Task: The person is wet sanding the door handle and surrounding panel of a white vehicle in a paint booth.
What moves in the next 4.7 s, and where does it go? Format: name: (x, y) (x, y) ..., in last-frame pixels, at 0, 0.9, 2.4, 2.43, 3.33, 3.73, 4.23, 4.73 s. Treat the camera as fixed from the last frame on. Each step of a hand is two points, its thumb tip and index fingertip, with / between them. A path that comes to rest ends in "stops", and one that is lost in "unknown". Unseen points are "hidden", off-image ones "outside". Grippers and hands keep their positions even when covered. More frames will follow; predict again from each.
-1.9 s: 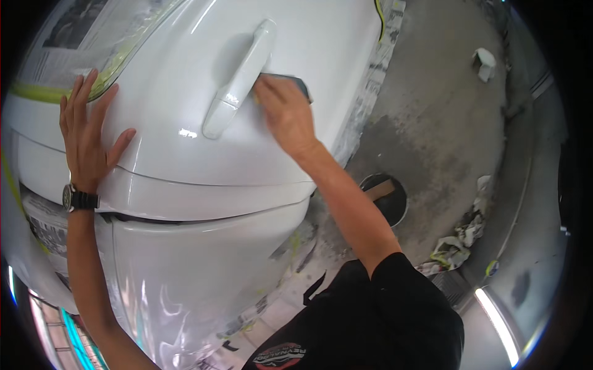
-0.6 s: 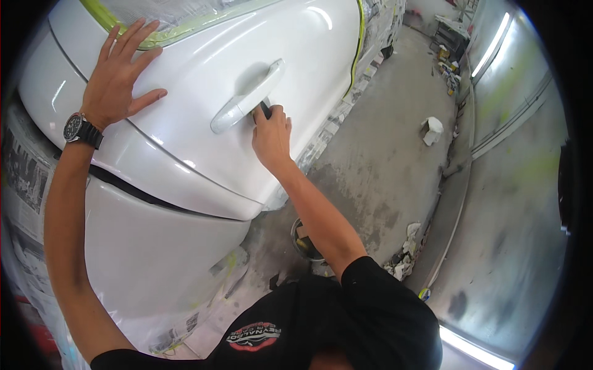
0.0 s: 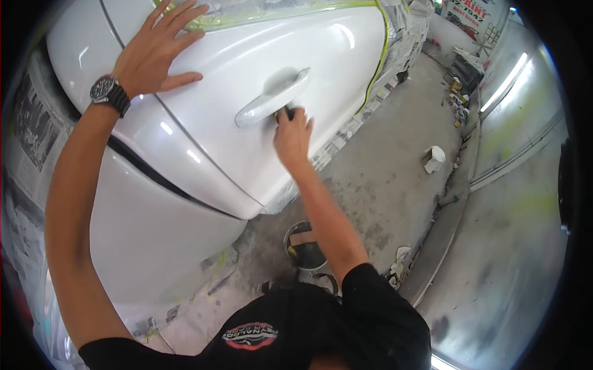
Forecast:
yellow sanding block wrapped in dark sandpaper: (289, 114) (300, 106) (294, 109) (291, 113) (276, 116) (297, 106) (287, 113) (296, 105)
left hand: (192, 68)/(201, 32) (187, 64)/(200, 28) stops
right hand: (280, 123)/(279, 109) (288, 110)/(287, 97) (288, 111)/(288, 93) (288, 112)/(288, 94) (271, 120)/(272, 105) (285, 111)/(286, 95) (279, 118)/(272, 102) (291, 109)/(287, 92)

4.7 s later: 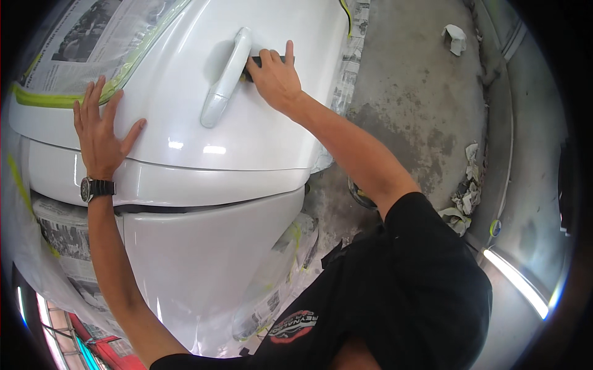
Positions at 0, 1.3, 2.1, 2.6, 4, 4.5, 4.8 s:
yellow sanding block wrapped in dark sandpaper: (264, 65) (262, 71) (266, 61) (272, 76) (263, 80) (256, 87) (263, 78)
right hand: (261, 71)/(246, 59) (253, 81)/(241, 66) (255, 76)/(248, 63) (274, 78)/(255, 59) (253, 86)/(243, 70) (248, 84)/(243, 70) (254, 80)/(246, 61)

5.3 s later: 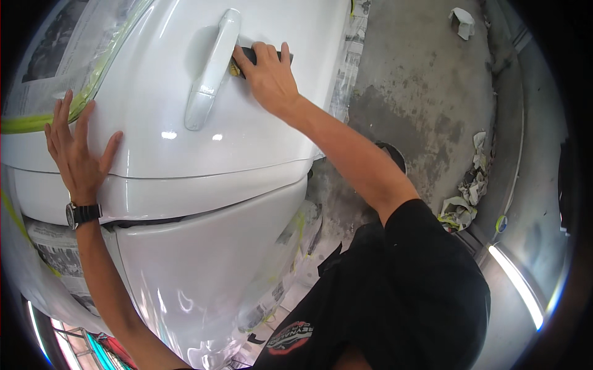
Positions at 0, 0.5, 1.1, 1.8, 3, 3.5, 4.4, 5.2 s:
yellow sanding block wrapped in dark sandpaper: (258, 59) (249, 77) (268, 52) (250, 82) (248, 84) (249, 110) (298, 99) (319, 112)
right hand: (252, 63)/(233, 43) (240, 79)/(226, 62) (268, 57)/(247, 34) (256, 90)/(229, 72) (254, 98)/(231, 71) (252, 118)/(236, 88) (299, 109)/(285, 91) (317, 117)/(315, 104)

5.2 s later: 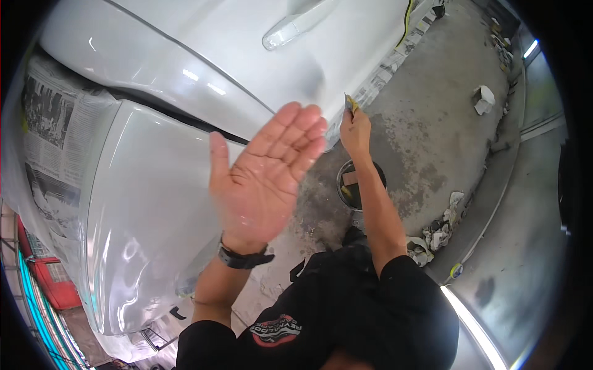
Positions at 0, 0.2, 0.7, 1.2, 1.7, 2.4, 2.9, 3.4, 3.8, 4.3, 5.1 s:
yellow sanding block wrapped in dark sandpaper: (350, 105) (349, 87) (322, 40) (317, 52) (323, 46) (303, 61) (326, 45) (330, 42) (314, 56) (314, 55) (345, 35)
left hand: (215, 130)/(295, 104) (199, 135)/(283, 111) (160, 46)/(184, 22) (137, 22)/outside (133, 20)/outside (129, 18)/outside unknown
right hand: (348, 107)/(349, 97) (346, 92)/(347, 79) (320, 50)/(330, 29) (306, 50)/(311, 28) (305, 49)/(311, 25) (297, 64)/(303, 40) (308, 50)/(310, 27) (309, 50)/(308, 27) (303, 52)/(304, 31) (301, 52)/(305, 30) (328, 36)/(327, 13)

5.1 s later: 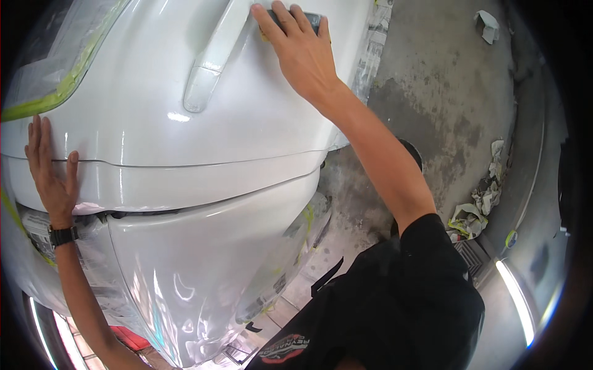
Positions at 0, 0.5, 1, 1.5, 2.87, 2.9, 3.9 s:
yellow sanding block wrapped in dark sandpaper: (291, 26) (273, 64) (269, 60) (280, 35) (282, 39) (272, 51) (275, 39)
right hand: (272, 37)/(253, 12) (263, 76)/(243, 54) (262, 68)/(247, 44) (261, 56)/(247, 33) (261, 48)/(250, 27) (255, 57)/(243, 36) (270, 52)/(251, 38)

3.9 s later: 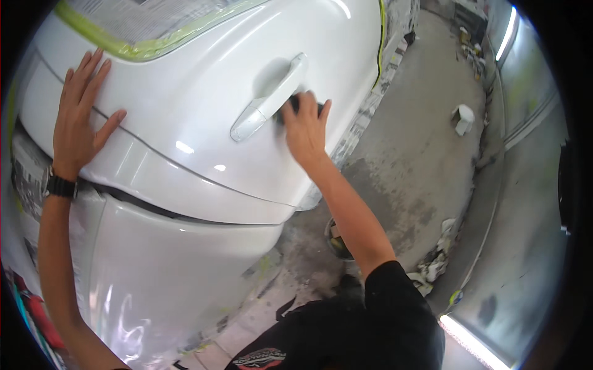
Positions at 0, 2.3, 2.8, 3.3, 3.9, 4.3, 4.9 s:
yellow sanding block wrapped in dark sandpaper: (298, 108) (296, 117) (292, 119) (282, 117) (286, 115) (271, 125) (271, 125)
right hand: (291, 117)/(281, 100) (292, 134)/(275, 112) (286, 124)/(277, 111) (272, 120)/(265, 108) (275, 119)/(270, 101) (269, 124)/(267, 105) (267, 121)/(268, 98)

